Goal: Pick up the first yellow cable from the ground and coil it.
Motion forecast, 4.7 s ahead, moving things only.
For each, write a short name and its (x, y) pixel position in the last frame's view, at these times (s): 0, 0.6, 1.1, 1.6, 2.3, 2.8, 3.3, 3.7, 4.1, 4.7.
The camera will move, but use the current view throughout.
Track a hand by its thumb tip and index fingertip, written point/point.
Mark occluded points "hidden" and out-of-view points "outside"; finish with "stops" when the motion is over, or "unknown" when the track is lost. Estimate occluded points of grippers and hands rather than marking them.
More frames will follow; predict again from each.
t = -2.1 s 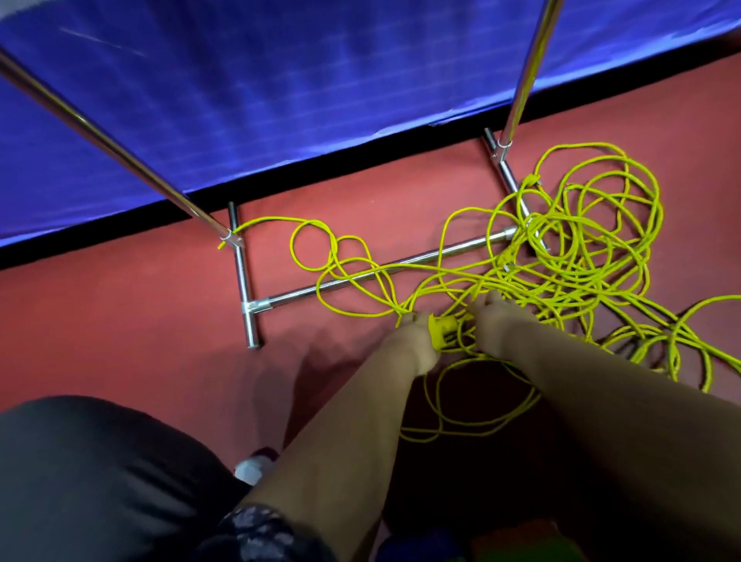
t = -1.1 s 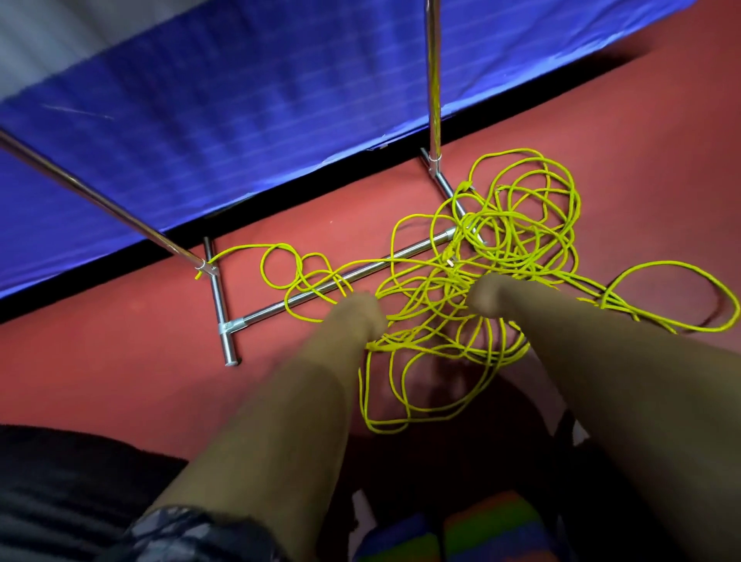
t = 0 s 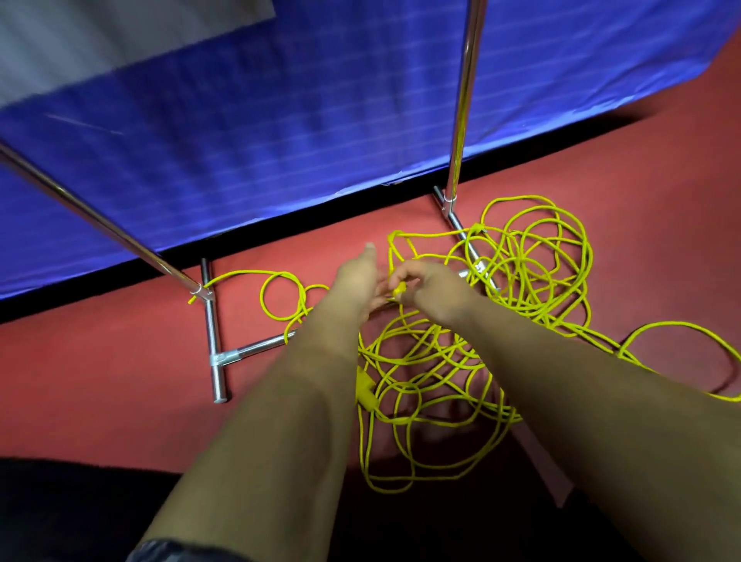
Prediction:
yellow power cable with plug: (446, 330) (349, 150) (330, 126) (340, 163) (364, 178) (364, 187) (390, 219) (332, 55) (325, 201) (318, 206)
left hand: (376, 249)/(385, 268) (288, 181)/(323, 180) (285, 135)/(296, 175) (230, 130)/(241, 87) (263, 163)/(271, 128) (324, 206)/(290, 130) (308, 110)/(314, 127) (231, 67)/(233, 117) (187, 36)/(218, 41) (191, 72)/(206, 65)
right hand: (401, 302)/(393, 293) (369, 183)/(364, 97) (334, 129)/(341, 153) (334, 67)/(345, 147) (394, 100)/(392, 122) (367, 92)/(329, 76) (364, 139)/(381, 136) (414, 82)/(421, 125) (376, 154)/(384, 129) (409, 220)/(386, 189)

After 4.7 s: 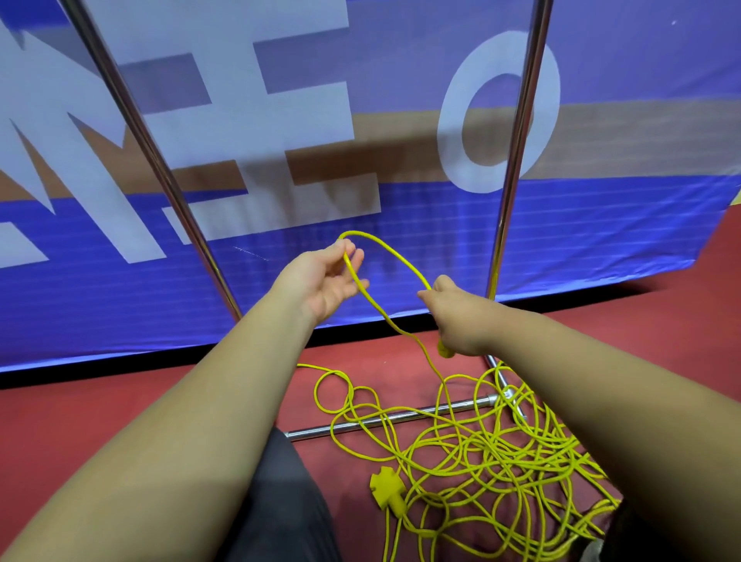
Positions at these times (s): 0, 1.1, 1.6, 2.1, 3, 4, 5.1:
yellow power cable with plug: (396, 324) (407, 333) (431, 317) (450, 302) (461, 337) (463, 296) (488, 320)
left hand: (348, 251)/(357, 249) (362, 268)/(369, 270) (385, 313)/(392, 307) (443, 336)/(446, 348) (402, 297)/(406, 306) (422, 380)/(407, 369) (380, 321)/(381, 330)
right hand: (452, 341)/(439, 320) (423, 311)/(409, 316) (420, 262)/(414, 279) (465, 221)/(447, 241) (424, 246)/(415, 271) (474, 222)/(453, 246) (488, 239)/(467, 247)

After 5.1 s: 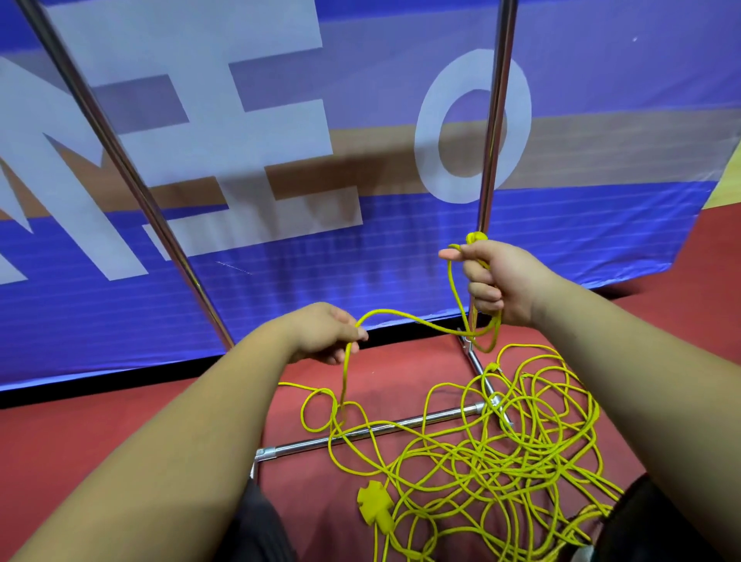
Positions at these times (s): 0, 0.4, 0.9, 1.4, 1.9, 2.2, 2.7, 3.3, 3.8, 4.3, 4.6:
yellow power cable with plug: (465, 330) (486, 332) (473, 328) (473, 337) (474, 347) (478, 349) (490, 349) (479, 359) (469, 344) (453, 338) (456, 340)
left hand: (360, 334)/(361, 342) (356, 381)/(371, 383) (381, 371)/(380, 374) (371, 414)/(371, 417) (378, 386)/(380, 389) (364, 349)/(366, 354) (357, 347)/(368, 355) (391, 314)/(402, 319) (395, 307)/(395, 288) (370, 278)/(373, 293) (380, 291)/(367, 292)
right hand: (462, 250)/(442, 259) (459, 261)/(438, 278) (467, 269)/(444, 275) (482, 295)/(467, 286) (428, 280)/(432, 291) (431, 295)/(432, 312) (445, 284)/(439, 296) (422, 297)/(428, 303) (410, 284)/(409, 307) (411, 275)/(402, 307) (414, 268)/(402, 293)

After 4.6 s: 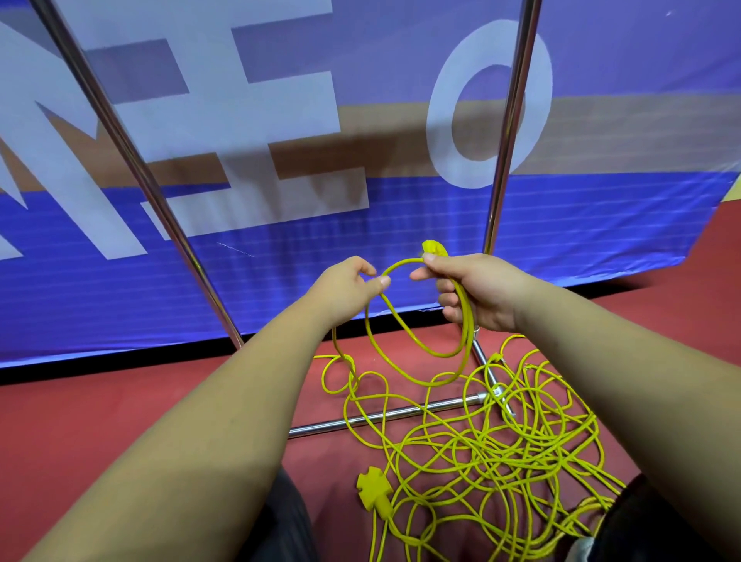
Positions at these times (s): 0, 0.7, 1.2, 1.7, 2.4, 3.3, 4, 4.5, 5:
yellow power cable with plug: (465, 330) (490, 348) (464, 343) (462, 316) (486, 328) (472, 337) (439, 344) (450, 320) (438, 279)
left hand: (387, 278)/(374, 278) (400, 291)/(381, 290) (399, 325)/(397, 318) (328, 247)/(343, 247) (396, 293)/(391, 319) (370, 289)/(376, 287) (384, 270)/(384, 284) (407, 400)/(410, 365) (438, 391)/(446, 379)
right hand: (425, 254)/(411, 280) (414, 300)/(424, 303) (417, 251)/(430, 270) (465, 243)/(471, 265) (460, 232)/(455, 237) (421, 275)/(416, 283) (399, 277)/(391, 304) (431, 213)/(423, 232) (460, 134)/(446, 144)

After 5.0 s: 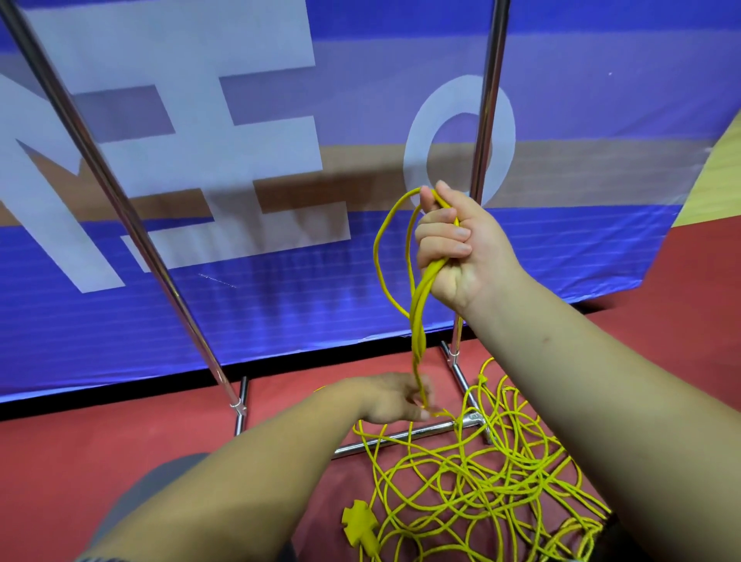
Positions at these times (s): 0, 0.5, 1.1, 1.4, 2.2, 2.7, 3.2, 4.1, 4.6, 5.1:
yellow power cable with plug: (418, 313) (455, 329) (428, 368) (432, 359) (492, 350) (443, 366) (476, 353) (477, 337) (486, 340) (450, 353)
left hand: (421, 419)/(429, 408) (312, 306)/(309, 313) (353, 312)/(368, 319) (391, 333)/(381, 330) (300, 300)/(311, 311) (372, 310)/(376, 321) (293, 349)/(288, 357) (374, 428)/(360, 426) (376, 322)/(376, 331) (376, 298)/(379, 302)
right hand: (434, 185)/(422, 194) (430, 244)/(423, 263) (387, 288)/(392, 300) (403, 284)/(409, 287) (452, 281)/(454, 293) (399, 302)/(396, 318) (442, 273)/(437, 284) (483, 225)/(464, 239) (463, 245)/(447, 264) (416, 298)/(412, 314)

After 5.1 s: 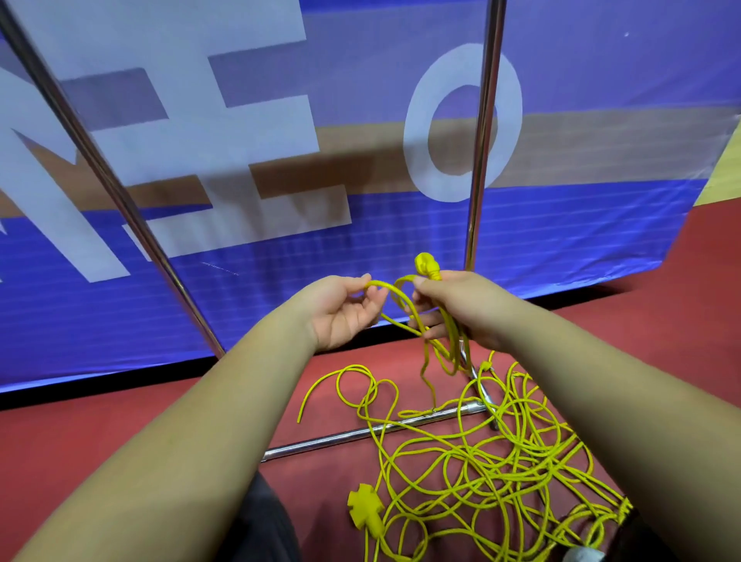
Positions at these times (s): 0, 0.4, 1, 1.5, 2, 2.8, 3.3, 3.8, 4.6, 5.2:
yellow power cable with plug: (449, 336) (425, 351) (443, 315) (452, 306) (446, 297) (459, 304) (460, 303) (462, 319) (455, 323) (452, 352)
left hand: (373, 282)/(376, 285) (344, 282)/(352, 284) (436, 345)/(414, 347) (426, 322)/(410, 320) (436, 345)/(429, 327) (407, 317)/(401, 327) (413, 346)/(428, 350) (360, 403)/(362, 409) (289, 216)/(277, 239) (342, 314)/(357, 296)
right hand: (413, 280)/(409, 297) (394, 315)/(391, 319) (434, 258)/(430, 263) (448, 251)/(442, 259) (442, 247)/(435, 250) (454, 233)/(446, 239) (463, 238)/(450, 244) (436, 235)/(426, 243) (429, 247)/(421, 256) (394, 281)/(397, 288)

